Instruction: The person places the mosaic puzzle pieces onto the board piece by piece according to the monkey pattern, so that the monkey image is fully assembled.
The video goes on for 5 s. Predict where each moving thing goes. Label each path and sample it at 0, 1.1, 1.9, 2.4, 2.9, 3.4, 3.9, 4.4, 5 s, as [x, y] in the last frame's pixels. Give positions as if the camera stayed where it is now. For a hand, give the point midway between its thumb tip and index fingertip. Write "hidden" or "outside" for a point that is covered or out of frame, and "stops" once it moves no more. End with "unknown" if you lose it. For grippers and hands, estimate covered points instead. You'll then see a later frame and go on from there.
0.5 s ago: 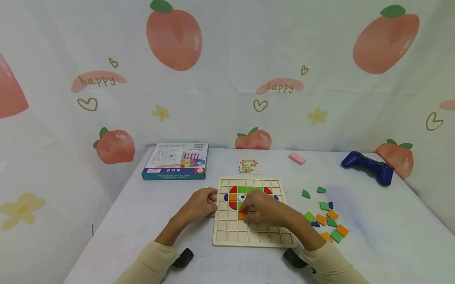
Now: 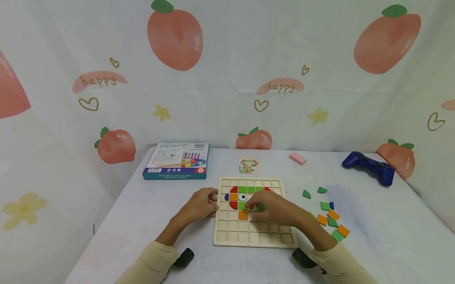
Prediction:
orange square tile: [343, 230] hidden [343, 230] [346, 232] [342, 226] [317, 215] [287, 211] [267, 213] [256, 215]
right hand: [246, 215] [310, 218] [339, 229] [345, 231] [341, 227] [315, 219] [284, 215] [264, 217] [253, 218]

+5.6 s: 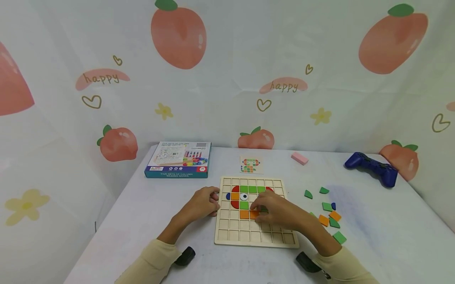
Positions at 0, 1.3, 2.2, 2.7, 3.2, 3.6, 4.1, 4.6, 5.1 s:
orange square tile: [336, 216] hidden [334, 214] [339, 217] [342, 219] [341, 217] [325, 213] [305, 210] [284, 212]
right hand: [251, 218] [296, 210] [329, 215] [336, 218] [339, 219] [339, 218] [324, 216] [302, 213] [280, 215]

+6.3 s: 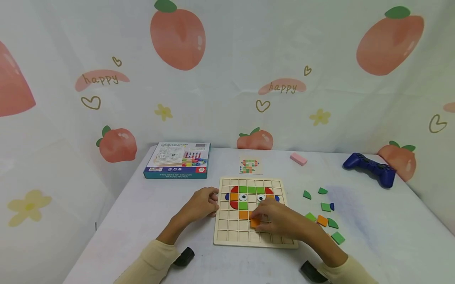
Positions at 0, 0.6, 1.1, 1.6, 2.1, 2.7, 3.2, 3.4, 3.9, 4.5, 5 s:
orange square tile: [322, 221] [322, 221] [322, 221] [322, 221] [322, 221] [322, 220] [319, 216] [317, 213] [317, 210] [307, 206] [290, 211]
right hand: [250, 227] [250, 229] [258, 224] [282, 213] [302, 213] [316, 217] [314, 217] [312, 215] [314, 213] [304, 210] [286, 214]

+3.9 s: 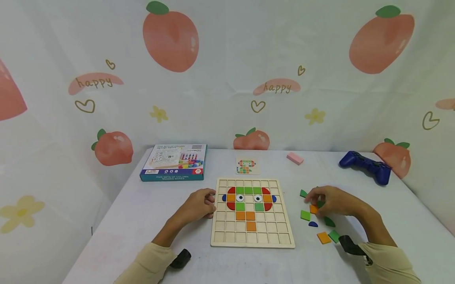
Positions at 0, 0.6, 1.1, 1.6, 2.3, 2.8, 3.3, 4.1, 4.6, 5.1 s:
orange square tile: [314, 209] [304, 206] [286, 210] [269, 216] [254, 230] [252, 236] stops
right hand: [310, 212] [301, 209] [282, 213] [266, 219] [251, 235] [247, 240] [246, 243] [252, 238] [269, 216] [292, 204]

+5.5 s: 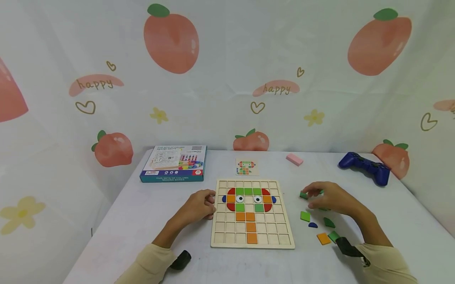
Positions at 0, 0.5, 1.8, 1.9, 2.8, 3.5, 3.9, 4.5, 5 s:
green square tile: [322, 205] [321, 205] [308, 198] [305, 198] [272, 212] [255, 225] [245, 233] [241, 236] [241, 238]
right hand: [305, 202] [316, 206] [306, 202] [303, 202] [269, 216] [250, 230] [240, 237] [236, 242] [241, 237]

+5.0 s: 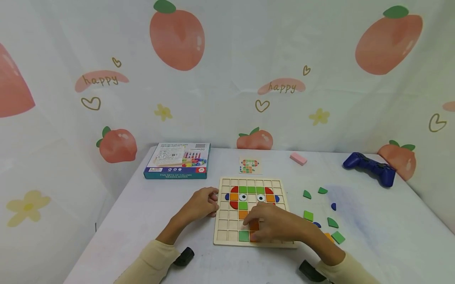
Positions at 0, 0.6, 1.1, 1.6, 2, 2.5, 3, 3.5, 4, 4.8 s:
green square tile: [338, 237] [338, 237] [338, 237] [337, 237] [340, 239] [339, 237] [315, 227] [282, 224] [260, 222] [245, 223]
right hand: [244, 235] [282, 225] [316, 228] [332, 235] [338, 239] [337, 239] [313, 231] [278, 227] [256, 227] [241, 227]

